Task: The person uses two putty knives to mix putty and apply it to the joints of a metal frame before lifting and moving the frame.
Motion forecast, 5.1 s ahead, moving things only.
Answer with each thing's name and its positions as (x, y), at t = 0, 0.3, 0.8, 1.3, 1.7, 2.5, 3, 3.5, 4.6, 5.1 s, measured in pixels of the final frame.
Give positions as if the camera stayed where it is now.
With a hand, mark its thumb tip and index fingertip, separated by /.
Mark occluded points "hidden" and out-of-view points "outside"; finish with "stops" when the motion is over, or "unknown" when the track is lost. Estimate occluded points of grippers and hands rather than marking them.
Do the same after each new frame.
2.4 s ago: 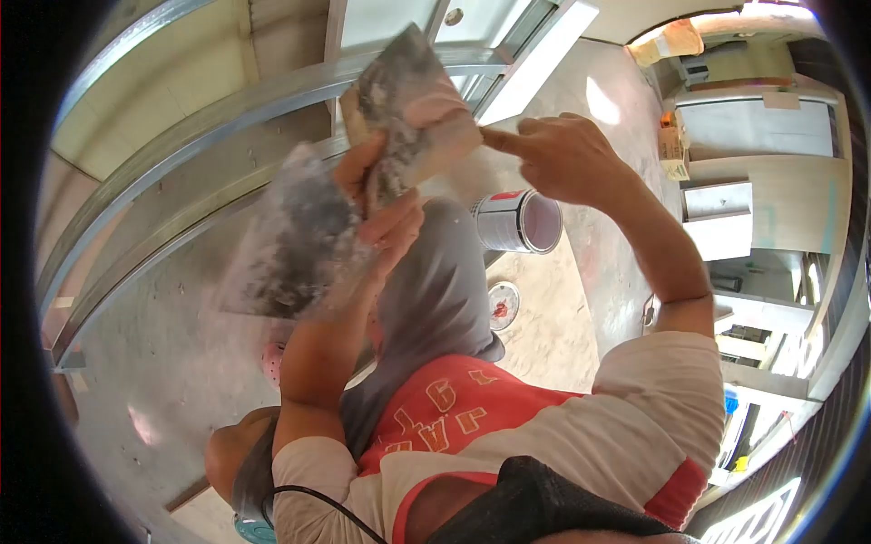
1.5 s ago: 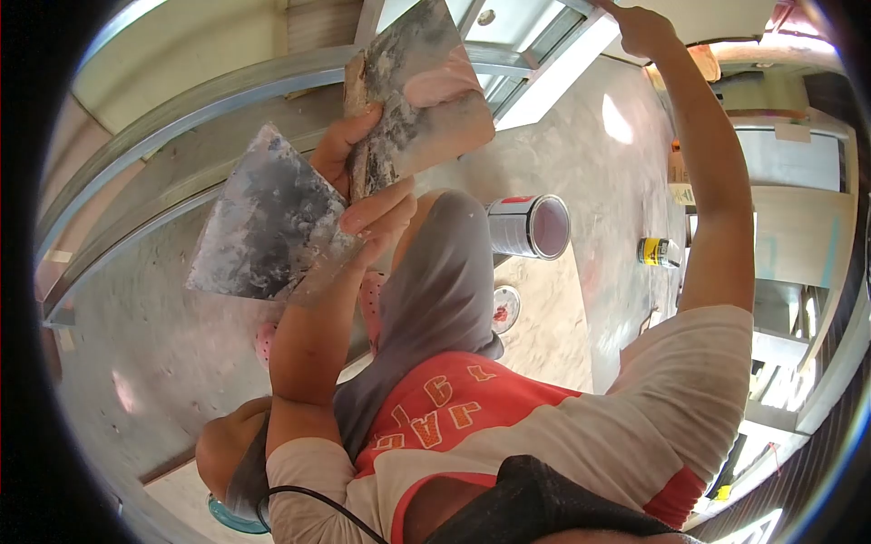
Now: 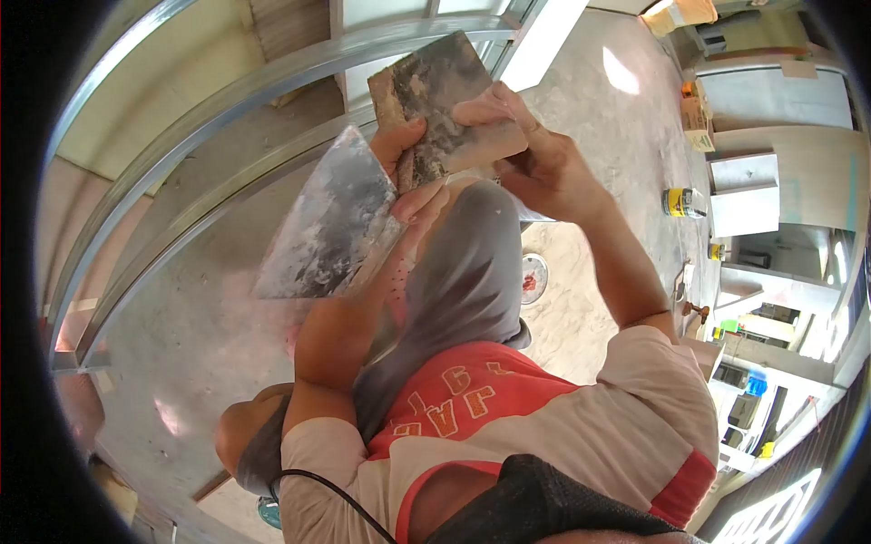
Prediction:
putty knife with pink putty: (444, 109) (443, 126) (452, 174) (448, 151) (416, 115) (284, 151) (298, 147) (326, 138) (322, 160) (423, 136)
dark stained putty knife: (331, 224) (298, 226) (287, 237) (287, 230) (283, 232) (218, 279) (218, 272) (239, 259) (241, 274) (312, 228)
left hand: (399, 117)/(453, 118) (397, 132)/(434, 149) (393, 166)/(447, 171) (400, 152)/(459, 160) (378, 130)/(435, 113) (252, 170)/(285, 144) (261, 156)/(290, 136) (280, 170)/(305, 135) (292, 166)/(328, 200) (371, 153)/(417, 147)
right hand: (513, 166)/(494, 96) (558, 165)/(517, 99) (564, 198)/(456, 161) (567, 193)/(483, 123) (567, 170)/(520, 100) (542, 27)/(502, 6) (517, 2)/outside (513, 32)/(493, 11) (536, 37)/(504, 14) (475, 152)/(484, 60)

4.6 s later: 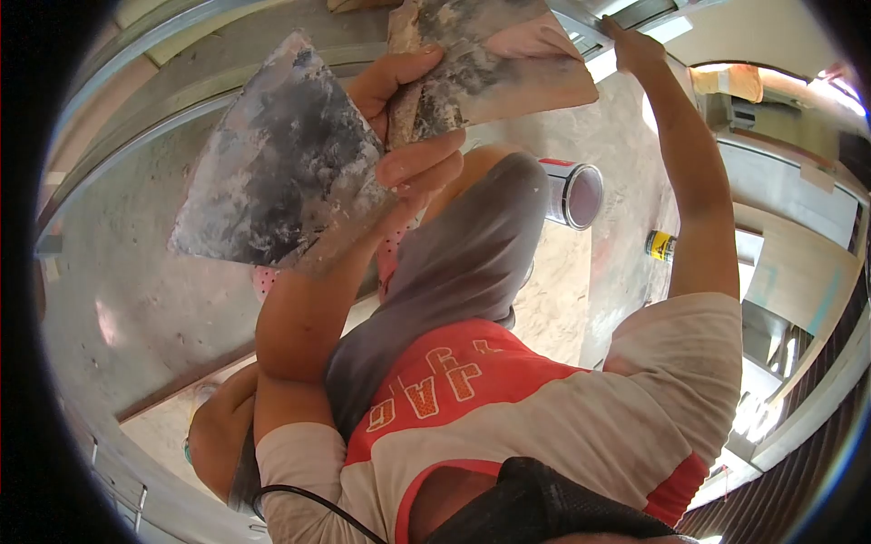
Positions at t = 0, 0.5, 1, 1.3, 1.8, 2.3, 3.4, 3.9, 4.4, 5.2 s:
putty knife with pink putty: (483, 61) (565, 97) (583, 88) (624, 166) (616, 154) (354, 70) (330, 157) (362, 144) (378, 149) (407, 151)
dark stained putty knife: (283, 163) (400, 137) (403, 133) (465, 154) (438, 158) (230, 195) (220, 271) (252, 232) (255, 234) (272, 230)
left hand: (420, 51)/(481, 110) (499, 85)/(560, 104) (530, 79)/(564, 109) (585, 138)/(625, 188) (571, 127)/(635, 163) (315, 71)/(386, 64) (269, 164)/(322, 153) (322, 140)/(386, 143) (324, 149)/(386, 156) (355, 146)/(413, 164)
right hand: (630, 54)/(608, 20) (575, 134)/(631, 58) (617, 186)/(642, 121) (637, 219)/(648, 146) (649, 247)/(682, 178) (577, 90)/(559, 65) (555, 67)/(541, 51) (564, 106)/(555, 70) (554, 99)/(541, 58) (562, 94)/(545, 58)

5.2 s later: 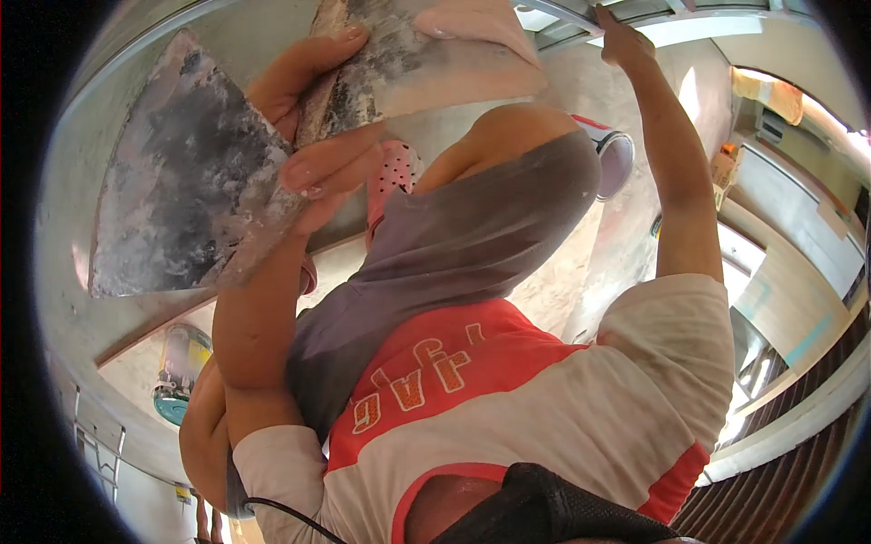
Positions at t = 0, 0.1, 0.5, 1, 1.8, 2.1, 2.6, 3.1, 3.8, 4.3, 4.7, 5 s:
putty knife with pink putty: (415, 57) (415, 57) (422, 53) (448, 50) hidden hidden hidden hidden hidden hidden hidden hidden
dark stained putty knife: (188, 177) (190, 175) (203, 163) (220, 155) hidden hidden outside (183, 542) hidden hidden hidden hidden
left hand: (333, 46)/(422, 77) (330, 51)/(410, 82) (334, 51)/(418, 71) (370, 31)/(462, 62) unknown
right hand: (615, 48)/(603, 5) (616, 62)/(603, 16) (611, 51)/(608, 7) (607, 89)/(596, 44) unknown

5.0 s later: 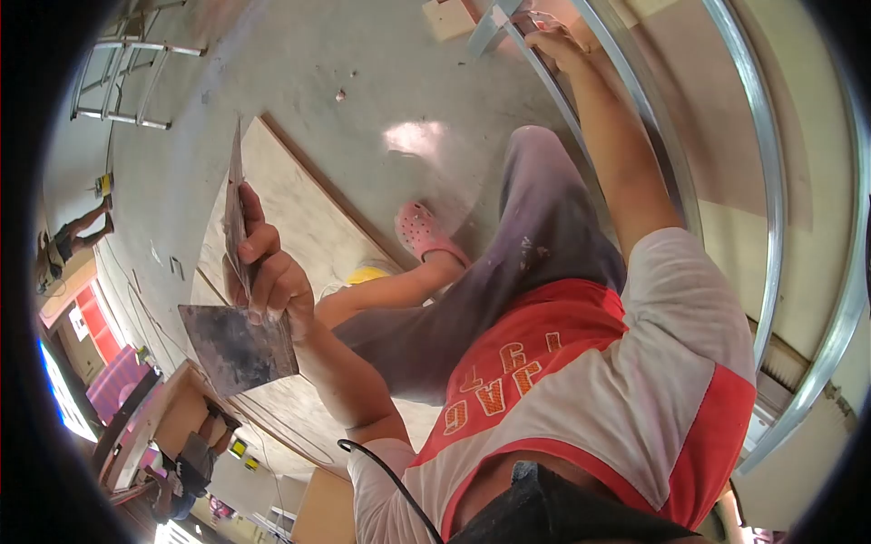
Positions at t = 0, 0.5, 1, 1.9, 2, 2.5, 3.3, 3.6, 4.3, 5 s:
putty knife with pink putty: (235, 204) (286, 181) (274, 126) (311, 112) (314, 113) (328, 122) (346, 182) (369, 225) (306, 160) (332, 126)
dark stained putty knife: (240, 347) (266, 316) (235, 273) (250, 254) (251, 255) (261, 258) (285, 324) (285, 339) (263, 297) (270, 264)
left hand: (233, 285)/(252, 183) (272, 223)/(298, 153) (251, 173)/(291, 103) (285, 147)/(326, 90) (288, 145)/(328, 90) (300, 142)/(342, 110) (312, 206)/(335, 207) (327, 236)/(353, 238) (287, 184)/(311, 184) (307, 164)/(345, 111)
right hand: (528, 41)/(534, 26) (531, 55)/(544, 24) (491, 43)/(544, 20) (489, 39)/(537, 25) (486, 39)/(535, 23) (465, 87)/(483, 29) (458, 187)/(358, 146) (477, 237)/(364, 237) (474, 186)/(404, 129) (574, 3)/outside

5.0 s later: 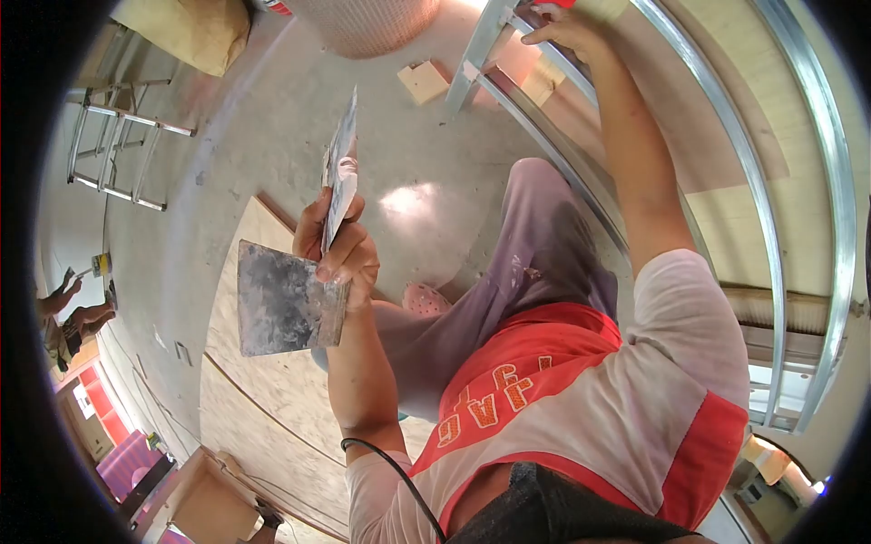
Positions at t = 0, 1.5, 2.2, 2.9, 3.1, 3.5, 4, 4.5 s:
putty knife with pink putty: (340, 166) (310, 164) (334, 157) (342, 156) (347, 154) (357, 151) (315, 199) (364, 192)
dark stained putty knife: (288, 302) (282, 272) (295, 264) (300, 262) (301, 260) (315, 258) (343, 258) (257, 203)
left hand: (319, 202)/(350, 153) (297, 186)/(314, 172) (315, 179)/(340, 166) (322, 180)/(348, 170) (325, 179)/(351, 166) (337, 188)/(351, 181) (301, 216)/(313, 201) (273, 212)/(267, 201)
right hand: (525, 40)/(534, 9) (471, 113)/(507, 56) (483, 31)/(492, 25) (488, 30)/(493, 28) (469, 51)/(473, 33) (380, 187)/(359, 134) (400, 166)/(380, 145) (388, 230)/(374, 206)

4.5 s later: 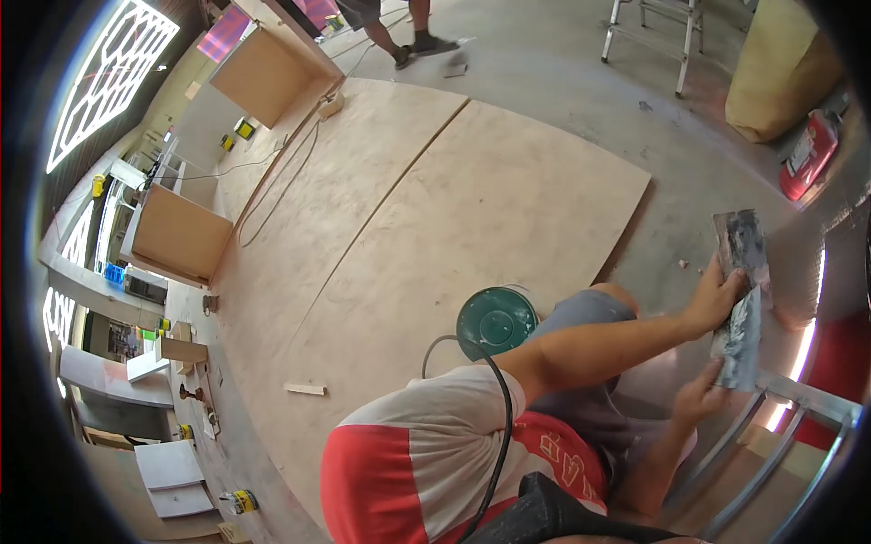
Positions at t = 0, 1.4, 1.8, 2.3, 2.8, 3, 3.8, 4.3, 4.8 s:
putty knife with pink putty: (739, 343) (747, 384) (765, 369) (745, 369) (755, 352) (758, 334) (757, 340) (758, 347) (753, 349)
dark stained putty knife: (740, 249) (740, 285) (736, 318) (688, 320) (699, 326) (704, 317) (706, 319) (709, 319) (706, 310)
left hand: (739, 268)/(736, 254) (732, 298)/(730, 313) (733, 309)/(737, 322) (734, 343)/(739, 374) (740, 338)/(758, 363) (743, 325)/(763, 344) (741, 328)/(755, 348) (743, 331)/(756, 353) (739, 331)/(748, 355)
right hand: (710, 362)/(727, 350) (735, 399)/(753, 392) (741, 402)/(770, 378) (743, 411)/(761, 374) (745, 417)/(768, 385) (810, 455)/(825, 439) unknown

